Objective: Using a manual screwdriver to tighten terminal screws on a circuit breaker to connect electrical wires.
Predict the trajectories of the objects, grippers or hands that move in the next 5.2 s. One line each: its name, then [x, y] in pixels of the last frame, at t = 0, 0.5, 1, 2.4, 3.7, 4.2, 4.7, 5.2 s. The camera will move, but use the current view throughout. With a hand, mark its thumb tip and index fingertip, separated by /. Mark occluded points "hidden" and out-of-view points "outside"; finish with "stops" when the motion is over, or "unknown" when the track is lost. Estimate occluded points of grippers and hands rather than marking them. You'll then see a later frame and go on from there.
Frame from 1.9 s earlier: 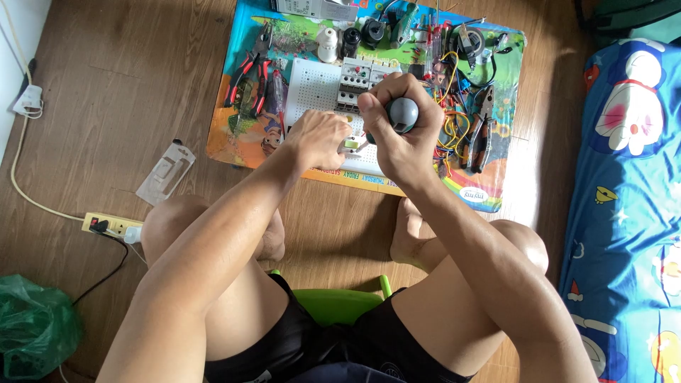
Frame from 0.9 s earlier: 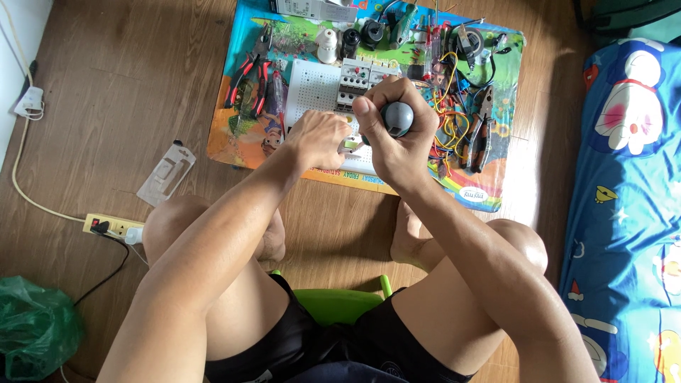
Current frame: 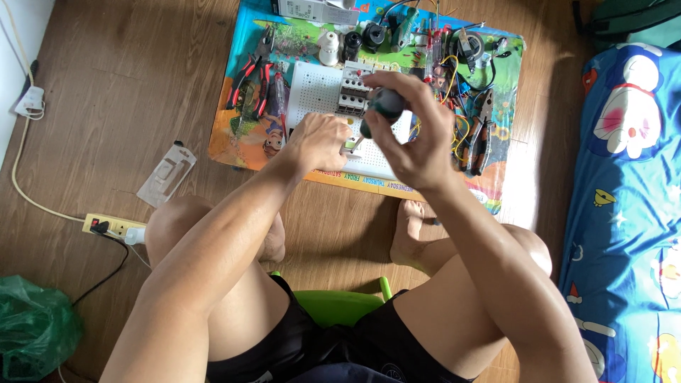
green-handled screwdriver: [378, 115] [373, 122] [381, 116] [383, 109] [378, 117] [391, 103] [358, 128] [368, 123]
left hand: [342, 151]/[334, 147] [337, 156]/[337, 147] [351, 160]/[355, 117] [355, 161]/[338, 142] [353, 160]/[342, 143] [350, 156]/[338, 144] [351, 158]/[342, 136] [352, 151]/[345, 138]
right hand: [374, 111]/[375, 81] [360, 121]/[375, 89] [363, 115]/[390, 77] [357, 116]/[397, 69] [361, 125]/[386, 84] [387, 94]/[410, 55] [361, 134]/[352, 104] [378, 126]/[367, 91]

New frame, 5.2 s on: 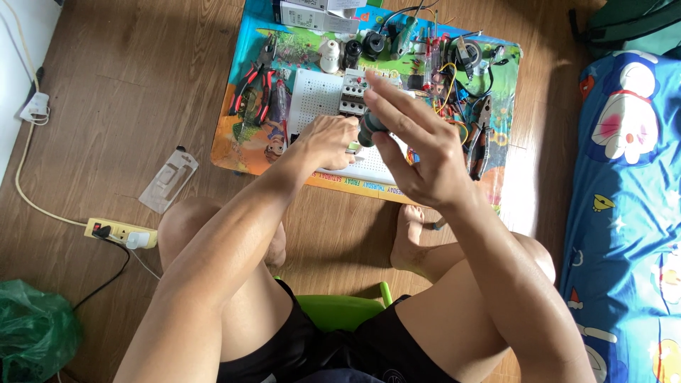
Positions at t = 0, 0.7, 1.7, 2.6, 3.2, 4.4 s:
green-handled screwdriver: [369, 127] [385, 123] [379, 120] [388, 105] [388, 109] [390, 116]
right hand: [378, 130]/[368, 96] [364, 131]/[393, 94] [375, 121]/[381, 94] [403, 96]/[407, 59] [399, 102]/[402, 65] [373, 119]/[404, 82]

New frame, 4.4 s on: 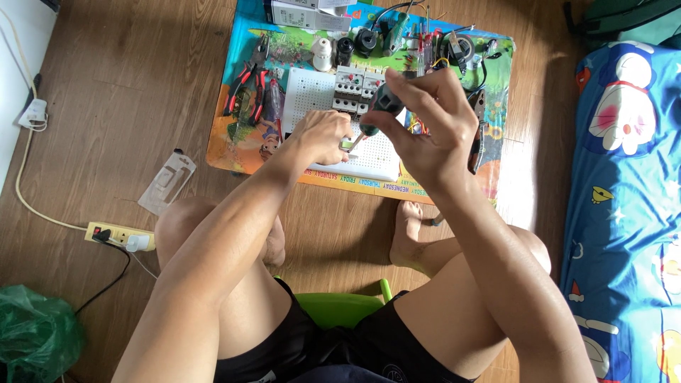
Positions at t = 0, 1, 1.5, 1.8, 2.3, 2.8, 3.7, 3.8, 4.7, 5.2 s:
green-handled screwdriver: [379, 111] [386, 111] [384, 108] [377, 106] [372, 110] [378, 103] [357, 115] [358, 115] [375, 106] [372, 108]
right hand: [363, 115]/[390, 76] [374, 101]/[398, 85] [376, 97]/[393, 81] [387, 94]/[382, 75] [359, 113]/[373, 84] [367, 96]/[389, 65] [356, 117]/[344, 88] [360, 114]/[352, 89] [367, 91]/[381, 68] [363, 106]/[377, 67]

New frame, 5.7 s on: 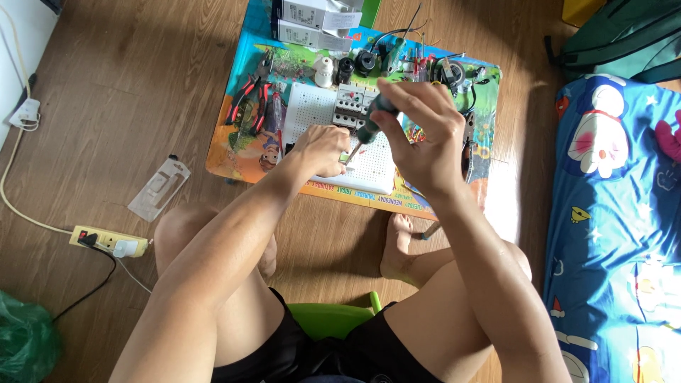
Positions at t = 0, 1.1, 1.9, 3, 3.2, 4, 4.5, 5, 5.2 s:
green-handled screwdriver: [373, 121] [379, 119] [371, 128] [361, 134] [366, 127] [368, 131] [372, 129] stops
right hand: [372, 109]/[377, 82] [367, 117]/[384, 82] [352, 124]/[375, 91] [364, 132]/[360, 103] [356, 124]/[366, 96] [355, 126]/[362, 101] [362, 128]/[371, 97] [370, 128]/[374, 94] [358, 124]/[375, 92]

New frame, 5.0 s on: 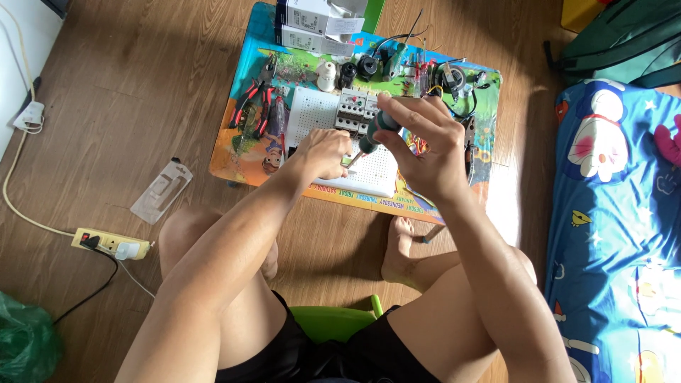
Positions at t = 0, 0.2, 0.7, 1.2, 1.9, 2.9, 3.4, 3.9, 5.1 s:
green-handled screwdriver: [376, 132] [377, 131] [377, 134] [378, 133] [398, 120] [386, 123] [384, 123] [379, 127] [396, 117]
left hand: [343, 173]/[343, 158] [343, 175]/[343, 159] [329, 149]/[325, 153] [334, 171]/[336, 159] [340, 169]/[343, 156] [340, 167]/[341, 158] [341, 168]/[341, 158] [342, 167]/[343, 157] [339, 166]/[345, 152]
right hand: [374, 131]/[379, 98] [362, 127]/[379, 96] [389, 127]/[384, 90] [364, 135]/[379, 100] [406, 112]/[416, 72] [390, 119]/[402, 79] [385, 119]/[397, 81] [385, 126]/[383, 91] [413, 99]/[415, 75]

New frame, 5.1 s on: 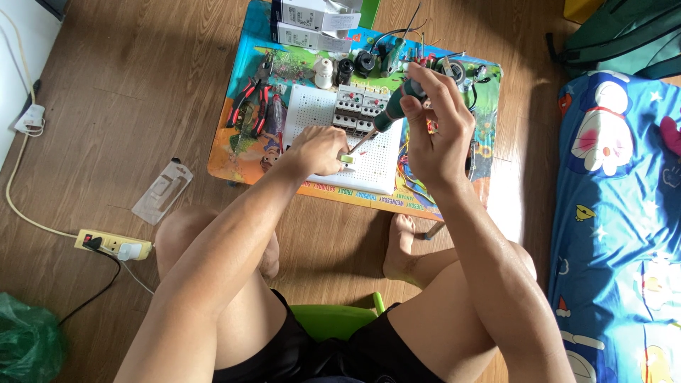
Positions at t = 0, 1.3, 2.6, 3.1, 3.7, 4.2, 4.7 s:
green-handled screwdriver: [390, 113] [384, 116] [376, 117] [370, 119] [381, 119] [380, 116] [378, 114]
right hand: [408, 94]/[409, 70] [399, 101]/[400, 75] [370, 109]/[384, 81] [368, 111]/[375, 82] [388, 107]/[392, 82] [393, 101]/[394, 69] [397, 96]/[392, 69]

